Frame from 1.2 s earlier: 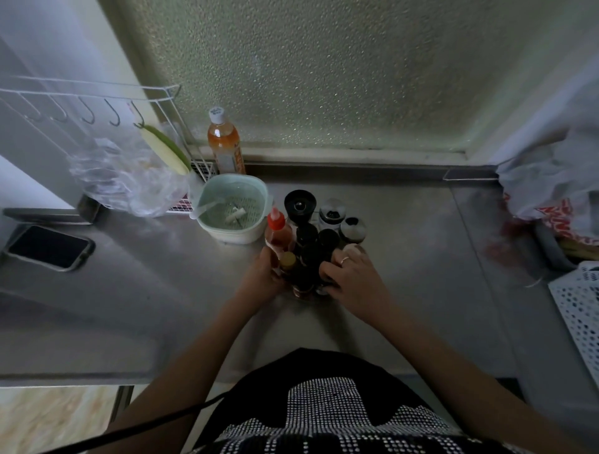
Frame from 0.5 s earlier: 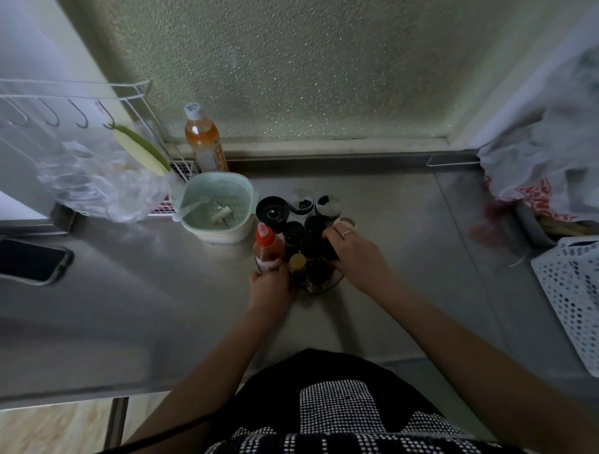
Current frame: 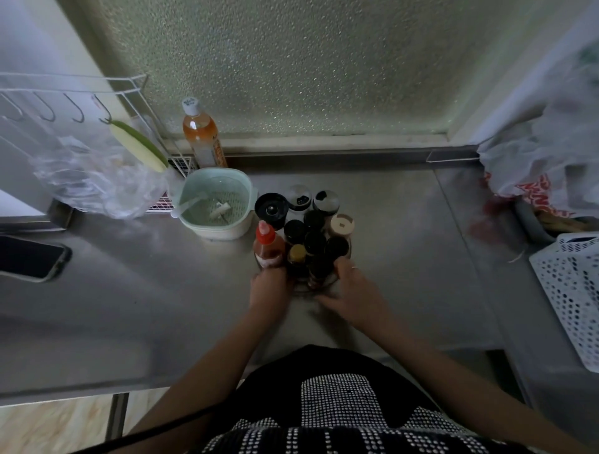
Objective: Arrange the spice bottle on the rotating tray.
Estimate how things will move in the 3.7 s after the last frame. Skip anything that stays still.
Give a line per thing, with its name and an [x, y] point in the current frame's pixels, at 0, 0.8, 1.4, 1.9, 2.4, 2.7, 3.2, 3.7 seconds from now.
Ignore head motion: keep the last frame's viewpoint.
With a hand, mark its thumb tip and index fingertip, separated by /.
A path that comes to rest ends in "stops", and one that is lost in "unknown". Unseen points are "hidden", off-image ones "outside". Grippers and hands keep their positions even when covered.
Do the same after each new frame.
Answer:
round rotating tray: [303, 249] [302, 248] [302, 248] [302, 247] [303, 248] [302, 247] [302, 247] [301, 217]
dark spice bottle with black cap: [336, 250] [355, 249] [335, 248] stops
left hand: [288, 278]/[287, 279] [293, 285]/[295, 286] [292, 289]/[292, 284] [310, 293]/[312, 283] [304, 298]/[305, 276] [307, 302]/[309, 278] [298, 291]/[298, 289] [294, 261]/[296, 259]
right hand: [317, 297]/[333, 266] [320, 272]/[329, 254] [332, 264]/[337, 247] [315, 282]/[327, 268] [321, 272]/[325, 277] [339, 258]/[346, 238] [344, 300]/[342, 286] [329, 249]/[334, 245]

